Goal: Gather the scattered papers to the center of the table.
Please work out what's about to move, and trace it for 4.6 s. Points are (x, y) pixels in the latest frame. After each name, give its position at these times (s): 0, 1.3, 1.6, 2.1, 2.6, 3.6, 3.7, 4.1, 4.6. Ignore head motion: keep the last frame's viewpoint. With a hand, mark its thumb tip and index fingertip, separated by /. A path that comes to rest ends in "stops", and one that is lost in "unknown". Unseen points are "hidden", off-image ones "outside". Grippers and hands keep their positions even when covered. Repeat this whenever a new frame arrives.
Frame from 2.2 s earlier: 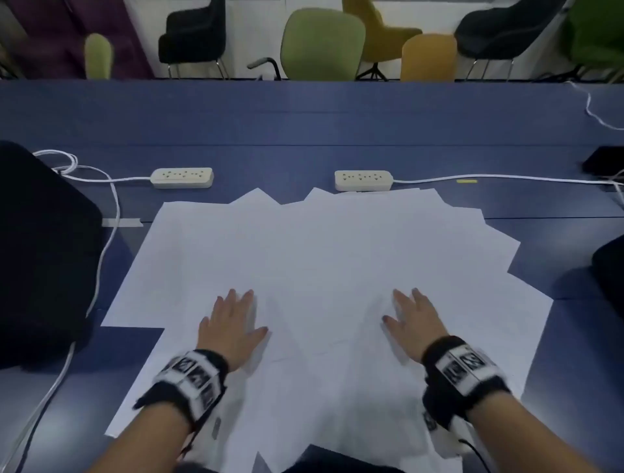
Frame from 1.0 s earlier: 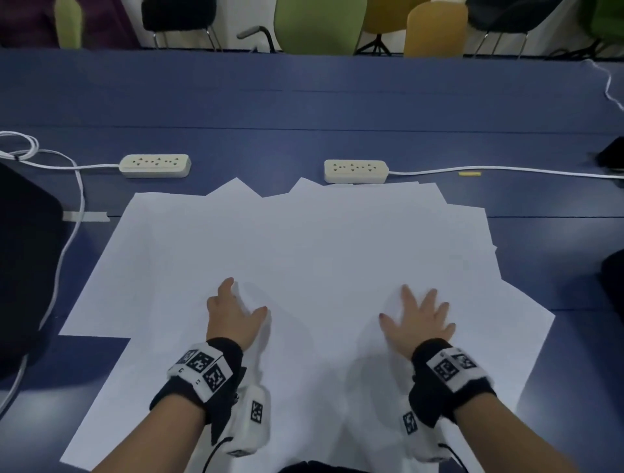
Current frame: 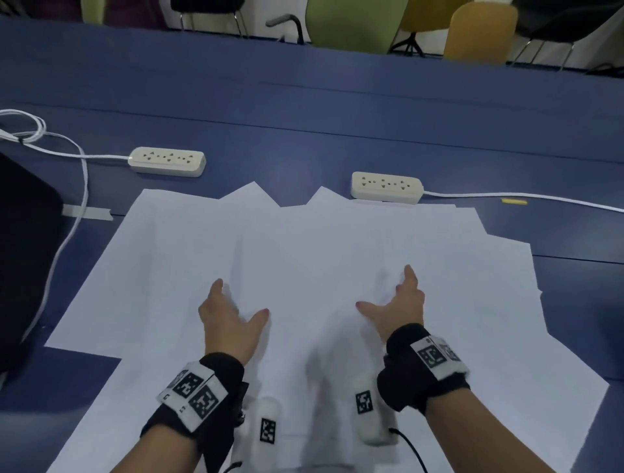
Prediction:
white paper sheets: (327, 317) (336, 351) (337, 352) (338, 357) (343, 353) (330, 354) (317, 351) (290, 306) (332, 360)
left hand: (266, 308)/(222, 276) (238, 346)/(204, 307) (233, 343)/(210, 328) (218, 321)/(177, 302) (275, 326)/(256, 320) (187, 289)/(195, 281) (167, 285)/(177, 274) (97, 224)/(101, 201) (246, 351)/(246, 329)
right hand: (361, 301)/(406, 265) (379, 361)/(379, 344) (380, 361)/(379, 342) (386, 360)/(386, 347) (397, 370)/(396, 350) (400, 368)/(400, 357) (398, 366)/(397, 353) (396, 369)/(392, 355) (381, 387)/(371, 366)

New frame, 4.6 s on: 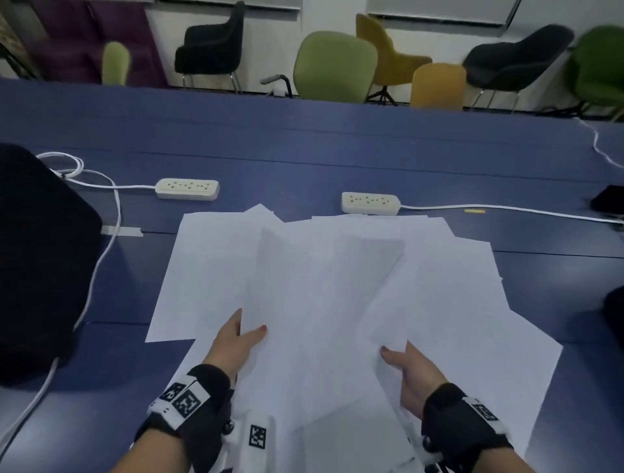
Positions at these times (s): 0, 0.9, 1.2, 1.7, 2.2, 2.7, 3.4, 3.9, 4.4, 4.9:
white paper sheets: (336, 332) (344, 339) (346, 337) (347, 336) (354, 329) (356, 328) (366, 326) (365, 328) (372, 334) (377, 335)
left hand: (267, 326)/(266, 310) (250, 314)/(245, 294) (267, 310)/(264, 298) (274, 337)/(275, 335) (225, 335)/(197, 317) (208, 317)/(203, 310) (255, 282)/(246, 286) (256, 311)/(222, 285) (284, 309)/(250, 295) (297, 318)/(265, 309)
right hand: (378, 352)/(369, 337) (387, 343)/(381, 328) (393, 343)/(385, 320) (369, 353)/(368, 340) (391, 342)/(389, 338) (396, 343)/(393, 339) (395, 345)/(391, 338) (392, 341)/(389, 338) (395, 344)/(391, 337) (399, 344)/(394, 337)

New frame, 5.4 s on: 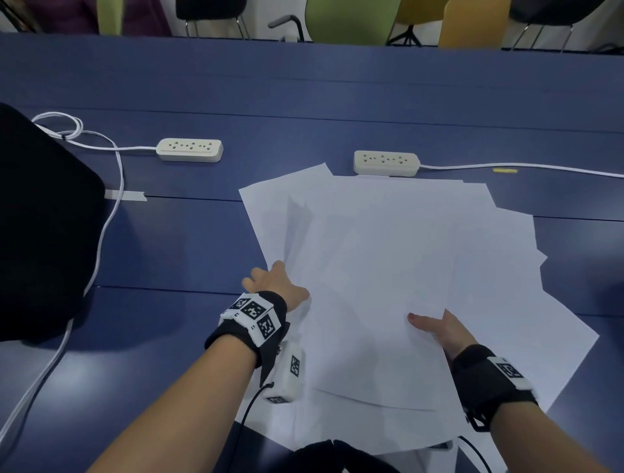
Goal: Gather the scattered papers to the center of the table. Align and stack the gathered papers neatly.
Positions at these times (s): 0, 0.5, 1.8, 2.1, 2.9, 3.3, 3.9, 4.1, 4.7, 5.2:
white paper sheets: (390, 307) (394, 309) (377, 290) (363, 257) (357, 278) (374, 280) (356, 287) (359, 286) (376, 304) (355, 287)
left hand: (302, 290)/(278, 271) (303, 278)/(273, 271) (247, 240)/(260, 225) (226, 155)/(243, 129) (268, 220)/(271, 205) (284, 237)/(297, 232) (279, 250)/(267, 213) (302, 268)/(308, 248) (279, 288)/(280, 267) (286, 286)/(287, 268)
right hand: (405, 316)/(402, 305) (410, 320)/(407, 310) (423, 308)/(430, 295) (421, 308)/(426, 293) (387, 294)/(378, 272) (396, 281)/(398, 289) (403, 274)/(400, 263) (394, 282)/(398, 259) (470, 318)/(506, 305) (463, 295)/(504, 284)

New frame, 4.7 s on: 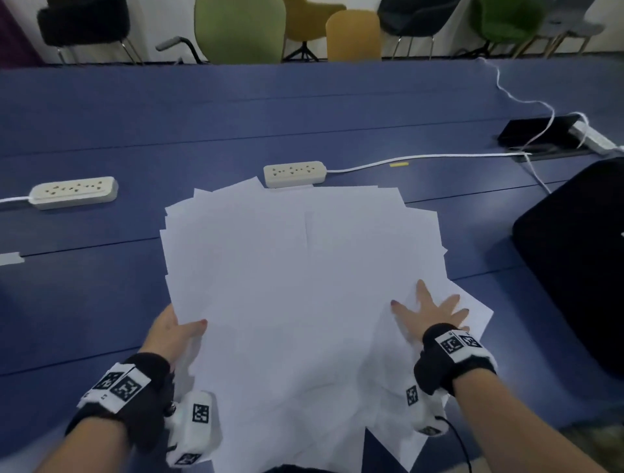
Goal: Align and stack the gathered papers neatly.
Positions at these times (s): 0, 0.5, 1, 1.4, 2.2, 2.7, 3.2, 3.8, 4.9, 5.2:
white paper sheets: (307, 312) (284, 301) (283, 299) (286, 300) (282, 302) (282, 300) (285, 300) (296, 308) (313, 275) (327, 238)
left hand: (206, 323)/(203, 301) (213, 319)/(210, 299) (212, 318)/(208, 297) (213, 318)/(210, 296) (213, 323)/(211, 302) (212, 324)/(210, 302) (209, 334)/(206, 312) (208, 336)/(208, 315) (200, 342)/(205, 316) (203, 337)/(207, 314)
right hand: (391, 302)/(418, 282) (381, 283)/(412, 264) (383, 269)/(408, 256) (367, 297)/(402, 279) (367, 268)/(369, 274) (345, 272)/(358, 273) (364, 257)/(367, 264) (414, 232)/(407, 238) (510, 93)/(489, 57) (455, 150)/(442, 165)

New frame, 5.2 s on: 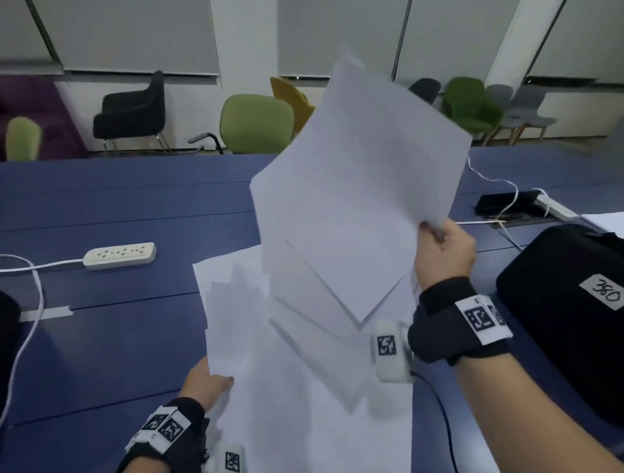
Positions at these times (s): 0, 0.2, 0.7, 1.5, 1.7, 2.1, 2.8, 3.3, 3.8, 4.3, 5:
white paper sheets: (336, 288) (315, 331) (296, 376) (300, 364) (300, 365) (307, 365) (305, 366) (304, 365) (299, 365) (301, 370) (295, 369)
left hand: (226, 383)/(229, 361) (220, 391)/(225, 373) (208, 374)/(216, 377) (211, 385)/(217, 379) (205, 365)/(218, 369) (237, 385)/(234, 372) (226, 401)/(228, 379) (229, 394)/(228, 370) (232, 395)/(229, 374) (228, 387)/(229, 369) (222, 388)/(222, 373)
right hand: (425, 222)/(416, 232) (394, 288)/(395, 295) (352, 333)/(348, 320) (333, 343)/(341, 340) (340, 365)/(338, 352) (336, 362)/(335, 351) (354, 356)/(343, 338) (359, 346)/(368, 328) (367, 369)/(363, 358) (340, 337)/(337, 326) (322, 365)/(324, 355)

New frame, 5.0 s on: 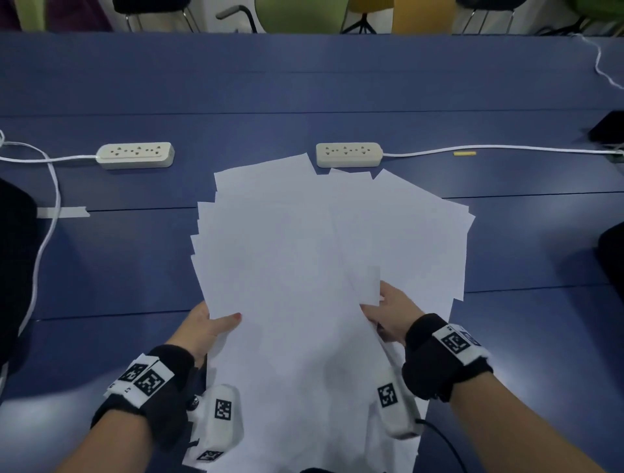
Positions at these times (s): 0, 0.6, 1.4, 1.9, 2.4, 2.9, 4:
white paper sheets: (322, 307) (309, 294) (312, 287) (312, 291) (308, 297) (285, 298) (289, 308)
left hand: (240, 316)/(242, 299) (227, 305)/(236, 290) (240, 298)/(248, 284) (252, 301)/(251, 286) (258, 309)/(254, 289) (220, 312)/(215, 289) (229, 309)/(226, 290)
right hand: (354, 308)/(357, 296) (409, 280)/(420, 267) (405, 288)/(431, 261) (393, 272)/(426, 264) (378, 264)/(404, 260) (378, 308)/(368, 279) (373, 275)/(406, 250)

